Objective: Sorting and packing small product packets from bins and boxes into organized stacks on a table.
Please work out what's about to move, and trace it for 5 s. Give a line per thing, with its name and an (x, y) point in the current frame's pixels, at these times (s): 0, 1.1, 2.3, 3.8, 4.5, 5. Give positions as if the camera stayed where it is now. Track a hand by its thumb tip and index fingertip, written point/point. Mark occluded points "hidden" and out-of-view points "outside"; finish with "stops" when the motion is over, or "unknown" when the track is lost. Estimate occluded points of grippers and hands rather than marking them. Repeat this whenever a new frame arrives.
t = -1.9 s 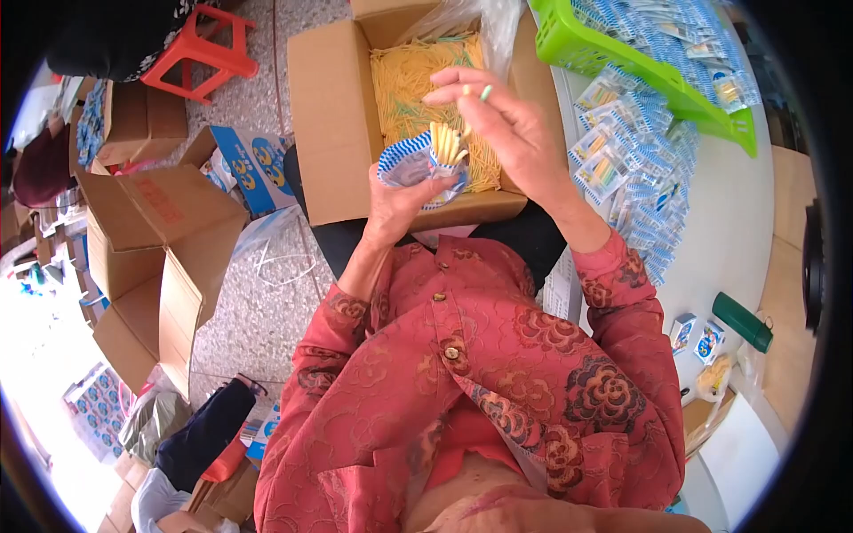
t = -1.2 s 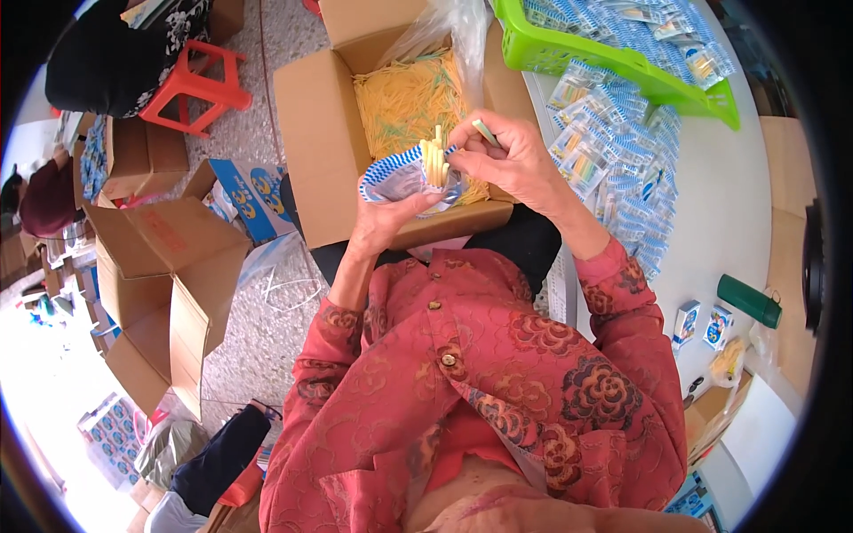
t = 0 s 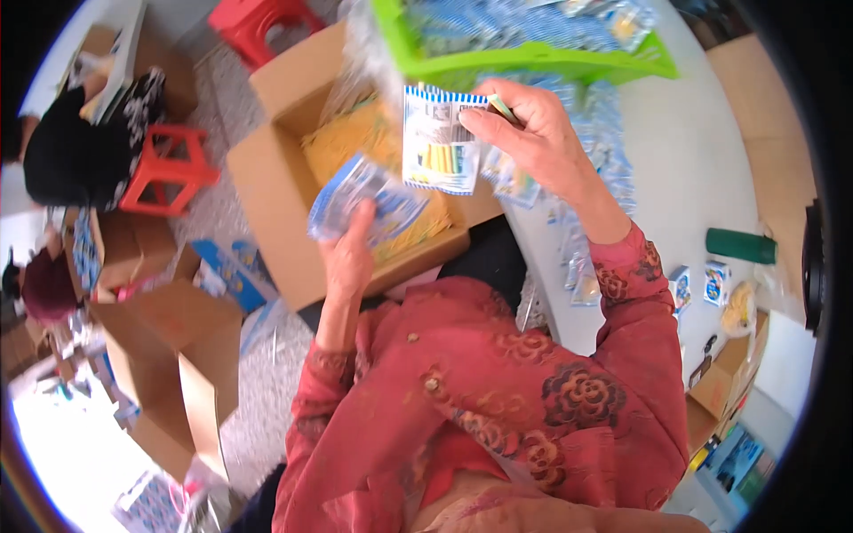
stack of empty blue-striped packets: (363, 204) (416, 191) (311, 252) (316, 269) (327, 272) (334, 281)
blue-striped candy packet: (444, 140) (572, 8) hidden hidden hidden hidden
single green candy stick: (504, 109) (616, 24) (384, 168) hidden hidden hidden
left hand: (364, 204)/(360, 186) (422, 191)/(423, 178) (328, 244)/(315, 235) (328, 263)/(323, 255) (340, 268)/(334, 260) (347, 277)/(339, 269)
right hand: (464, 121)/(466, 126) (593, 16)/(588, 8) (372, 178)/(370, 191) (389, 217)/(392, 215) (374, 233)/(374, 243) (368, 249)/(369, 252)

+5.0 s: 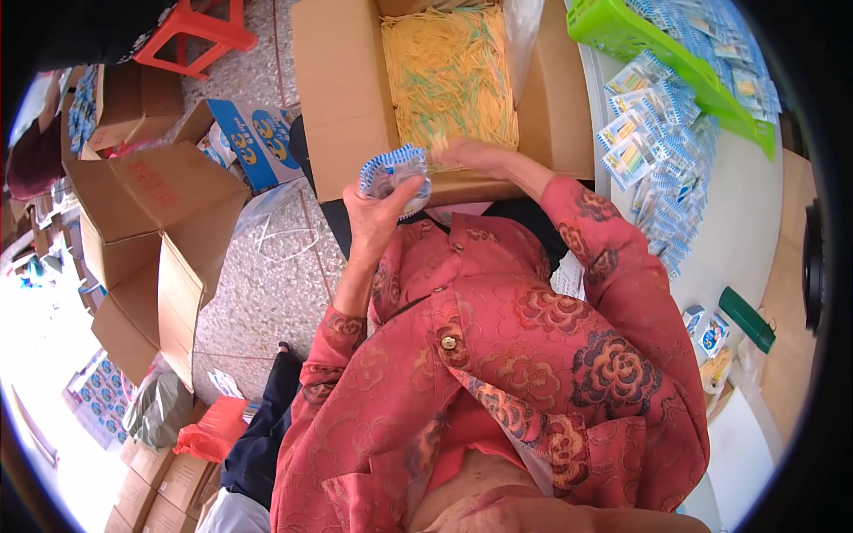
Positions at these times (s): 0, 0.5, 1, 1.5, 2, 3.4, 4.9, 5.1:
stack of empty blue-striped packets: (396, 179) (425, 172) (407, 162) (432, 162) (418, 160) (424, 175) (390, 167) (376, 169)
blue-striped candy packet: hidden hidden hidden hidden hidden (458, 169) (429, 150) (415, 148)
bunch of yellow and green candy sticks: (439, 147) (467, 112) (515, 95) (478, 113) (510, 98) (507, 108) (430, 142) hidden
left hand: (414, 179)/(406, 167) (440, 179)/(436, 169) (425, 163)/(422, 151) (452, 173)/(450, 158) (442, 169)/(438, 158) (448, 175)/(437, 172) (424, 171)/(414, 158) (409, 171)/(400, 154)
right hand: (427, 155)/(422, 158) (458, 115)/(433, 134) (500, 104)/(486, 116) (465, 132)/(464, 130) (495, 110)/(478, 113) (495, 122)/(466, 137) (459, 66)/(432, 80) (450, 125)/(456, 124)

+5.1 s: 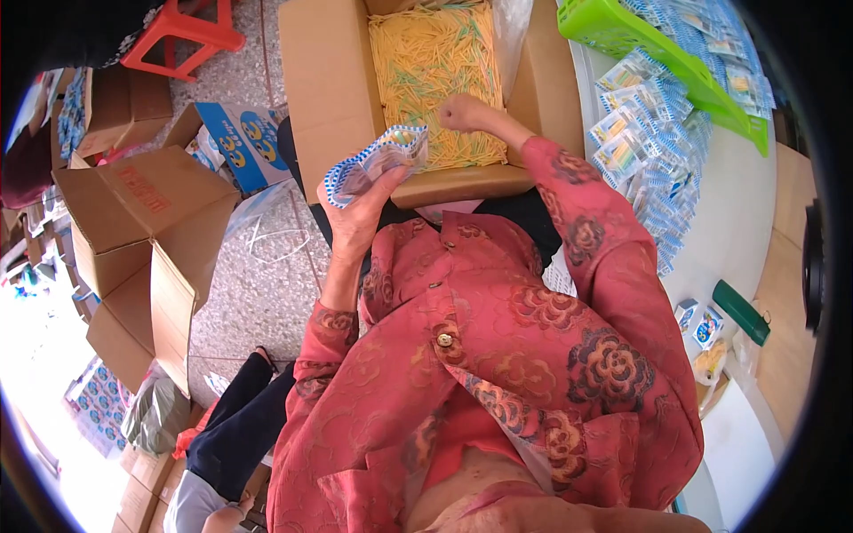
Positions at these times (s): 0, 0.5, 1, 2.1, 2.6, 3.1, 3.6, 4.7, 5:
stack of empty blue-striped packets: (365, 171) (345, 182) (357, 173) (390, 171) (381, 159) (386, 141) (376, 135) (434, 94) (448, 109)
blue-striped candy packet: (404, 148) (383, 159) (395, 149) (437, 155) (428, 147) (440, 131) (440, 114) (542, 93) (601, 109)
left hand: (398, 172)/(389, 155) (377, 180)/(368, 172) (389, 172)/(380, 164) (419, 177)/(413, 167) (420, 165)/(415, 145) (427, 151)/(422, 128) (436, 142)/(424, 109) (455, 104)/(448, 79) (462, 110)/(458, 85)
right hand: (439, 122)/(445, 121) (424, 128)/(431, 122) (441, 129)/(445, 128) (437, 128)/(440, 124) (436, 130)/(440, 120) (455, 83)/(427, 57) (476, 95)/(456, 77) (530, 94)/(515, 63) (577, 111)/(571, 73)

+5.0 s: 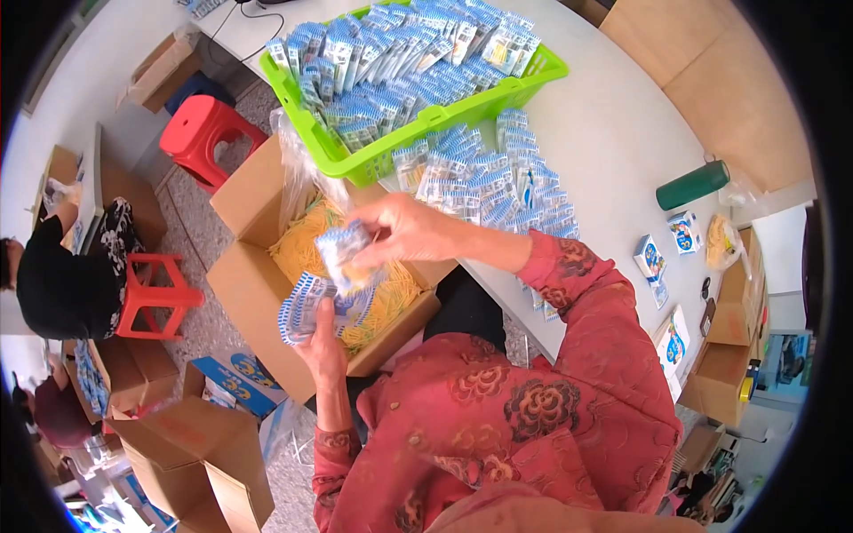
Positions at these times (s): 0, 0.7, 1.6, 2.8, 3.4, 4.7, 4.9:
stack of empty blue-striped packets: (315, 306) (334, 303) (335, 295) (336, 299) (334, 300) (331, 324) (320, 328)
blue-striped candy packet: (349, 257) (496, 45) (471, 71) (475, 76) (501, 52) (488, 50) (488, 50)
left hand: (322, 302)/(311, 288) (333, 300)/(322, 289) (346, 293)/(330, 277) (340, 296)/(326, 283) (338, 296)/(324, 284) (340, 319)/(333, 305) (332, 320)/(324, 307)
right hand: (357, 260)/(343, 238) (492, 43)/(499, 29) (358, 272)/(352, 252) (472, 76)/(461, 67) (503, 41)/(509, 43) (329, 313)/(334, 299) (321, 307)/(326, 297)

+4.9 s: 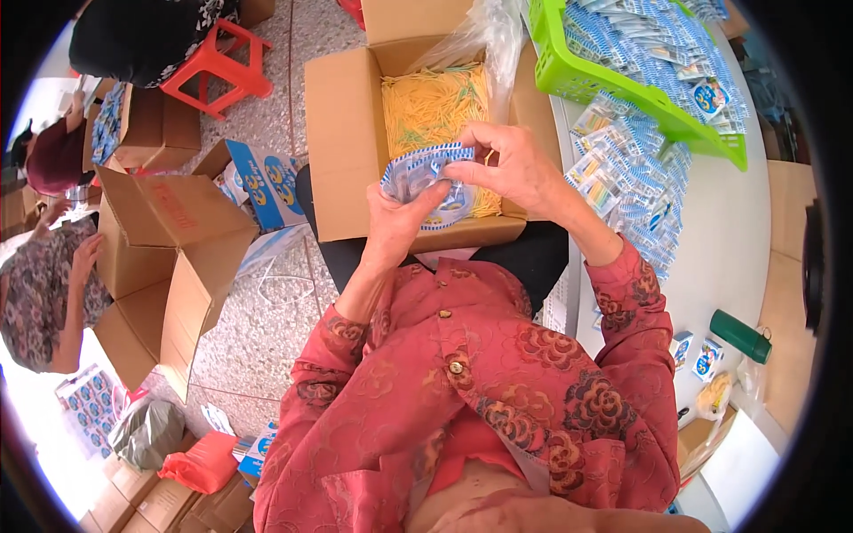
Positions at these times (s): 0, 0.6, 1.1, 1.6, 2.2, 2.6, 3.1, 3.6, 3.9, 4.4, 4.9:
stack of empty blue-striped packets: (428, 184) (408, 184) (379, 170) (354, 182) (347, 194) (350, 193) (351, 200) (389, 199) (414, 199) (417, 186) (426, 183)
bunch of yellow and green candy sticks: hidden hidden hidden hidden hidden hidden (426, 194) (459, 129) (467, 161) stops
left hand: (444, 185)/(443, 166) (428, 195)/(422, 174) (414, 180)/(399, 153) (375, 184)/(362, 166) (368, 196)/(356, 181) (369, 196)/(358, 180) (373, 205)/(359, 186) (409, 205)/(402, 195) (438, 205)/(433, 198) (453, 196)/(447, 185) (463, 196)/(457, 170)
right hand: (452, 165)/(460, 160) (442, 183)/(441, 156) (414, 177)/(417, 164) (416, 163)/(421, 165) (416, 188)/(420, 181) (422, 190)/(428, 188) (419, 202)/(424, 201) (443, 138)/(436, 139) (455, 179)/(452, 169) (462, 182)/(459, 160) (482, 157)/(470, 145)

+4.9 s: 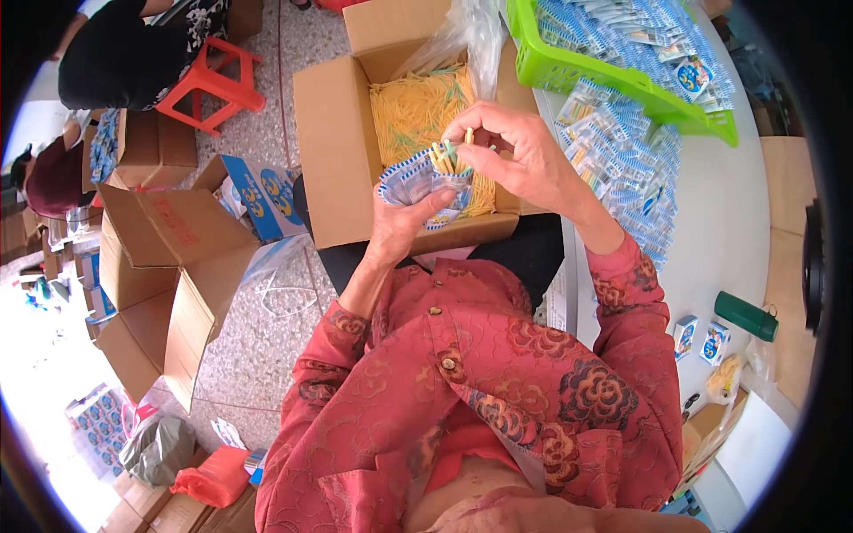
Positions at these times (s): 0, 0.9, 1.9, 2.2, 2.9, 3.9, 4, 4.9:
stack of empty blue-striped packets: (413, 183) (407, 166) (420, 158) (423, 163) (454, 164) (356, 165) (351, 169) (336, 200)
blue-striped candy packet: (449, 189) (470, 160) (702, 82) (682, 73) (707, 75) hidden hidden hidden
bunch of yellow and green candy sticks: (446, 157) (467, 179) hidden hidden hidden hidden hidden hidden
single green candy stick: hidden (530, 137) (723, 88) hidden hidden hidden (430, 129) hidden
left hand: (450, 192)/(444, 168) (439, 176)/(433, 148) (426, 157)/(419, 137) (433, 162)/(423, 139) (472, 175)/(468, 151) (391, 166)/(370, 164) (382, 171)/(363, 158) (357, 200)/(337, 184)
right hand: (464, 151)/(452, 141) (486, 149)/(489, 143) (710, 73)/(713, 78) (688, 65)/(695, 70) (479, 150)/(486, 134) (434, 101)/(426, 116) (412, 137)/(415, 143) (403, 199)/(414, 192)

